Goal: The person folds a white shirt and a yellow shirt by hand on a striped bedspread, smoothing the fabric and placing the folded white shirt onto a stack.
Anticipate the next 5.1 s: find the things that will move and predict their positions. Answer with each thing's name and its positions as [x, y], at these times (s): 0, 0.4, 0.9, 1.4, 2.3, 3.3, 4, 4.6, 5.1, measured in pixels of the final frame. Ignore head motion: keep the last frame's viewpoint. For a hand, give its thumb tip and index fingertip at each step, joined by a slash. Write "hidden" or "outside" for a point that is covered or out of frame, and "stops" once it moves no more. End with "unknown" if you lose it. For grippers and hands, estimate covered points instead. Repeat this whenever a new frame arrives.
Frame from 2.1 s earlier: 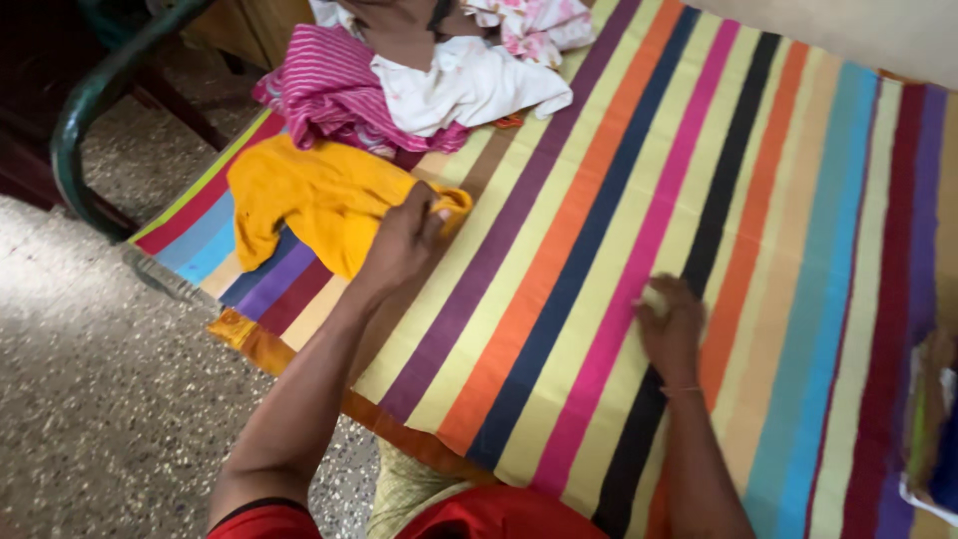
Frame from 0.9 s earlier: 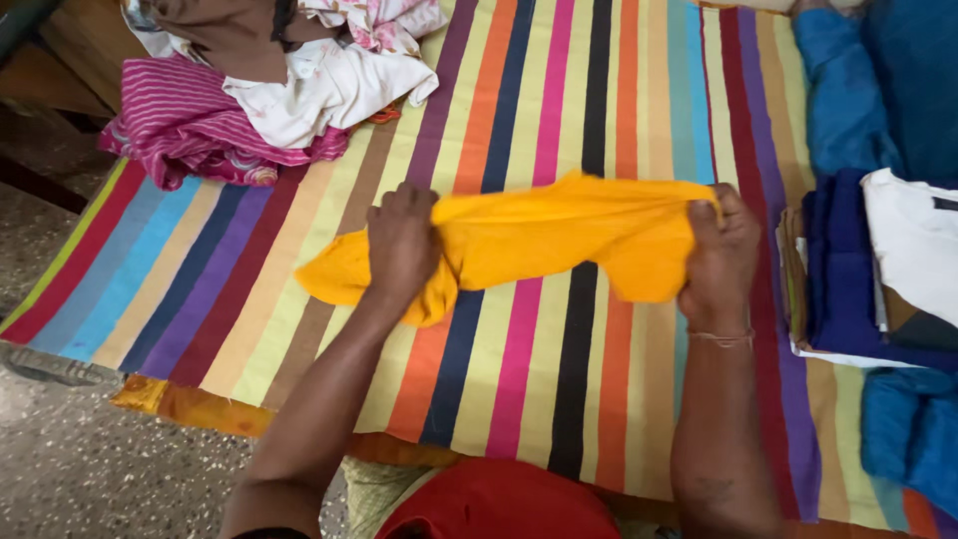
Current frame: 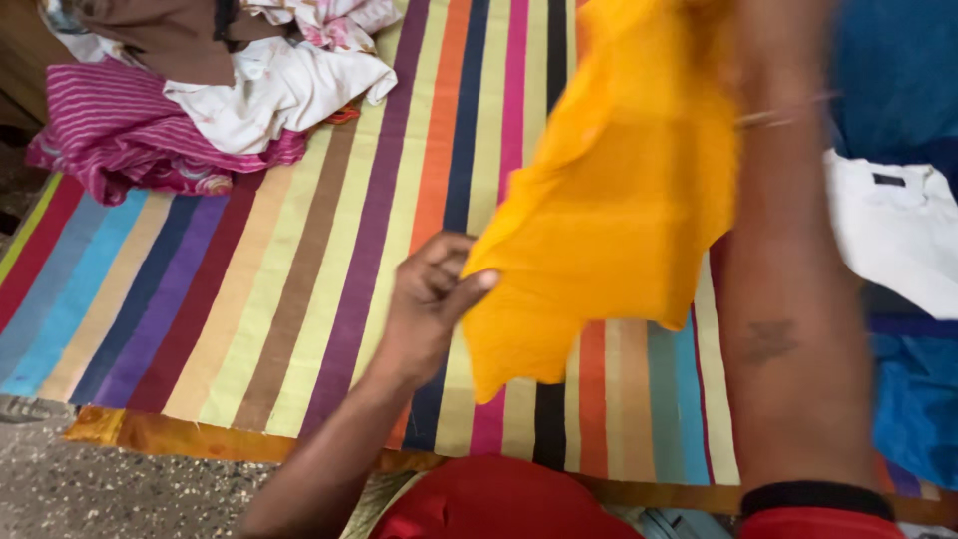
yellow shirt: [621, 202] [499, 255] [508, 256] [518, 251] [521, 265] [516, 225] [522, 219] [527, 237] [523, 241]
left hand: [499, 280]/[500, 269] [345, 304]/[318, 282] [399, 233]/[368, 199] [393, 217]/[386, 181] [409, 190]/[390, 154] [412, 125]/[387, 88] [411, 278]/[380, 250] [390, 312]/[387, 275] [470, 276]/[465, 237]

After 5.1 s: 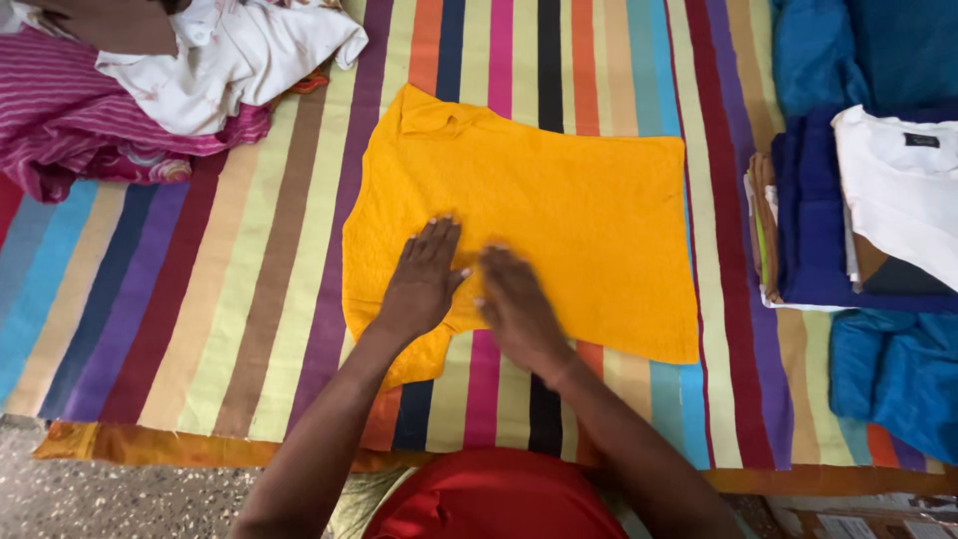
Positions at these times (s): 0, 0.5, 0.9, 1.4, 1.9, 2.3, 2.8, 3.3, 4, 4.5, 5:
yellow shirt: [516, 232] [516, 232] [516, 232] [516, 232] [516, 232] [516, 232] [520, 221] [517, 216] [515, 233] [524, 206] [523, 211]
left hand: [455, 272]/[448, 229] [424, 267]/[389, 222] [467, 241]/[440, 193] [456, 222]/[425, 183] [436, 164]/[409, 135] [420, 143]/[400, 116] [410, 122]/[403, 107] [397, 103]/[389, 102] [385, 101]/[384, 86] [549, 124]/[551, 116] [550, 125]/[542, 123]
right hand: [486, 300]/[492, 255] [640, 204]/[668, 175] [508, 264]/[517, 218] [605, 174]/[623, 150] [663, 170]/[683, 149] [702, 156]/[694, 148] [686, 170]/[684, 152] [699, 154]/[698, 146] [698, 147]/[697, 152] [683, 130]/[688, 135] [684, 127]/[693, 133]

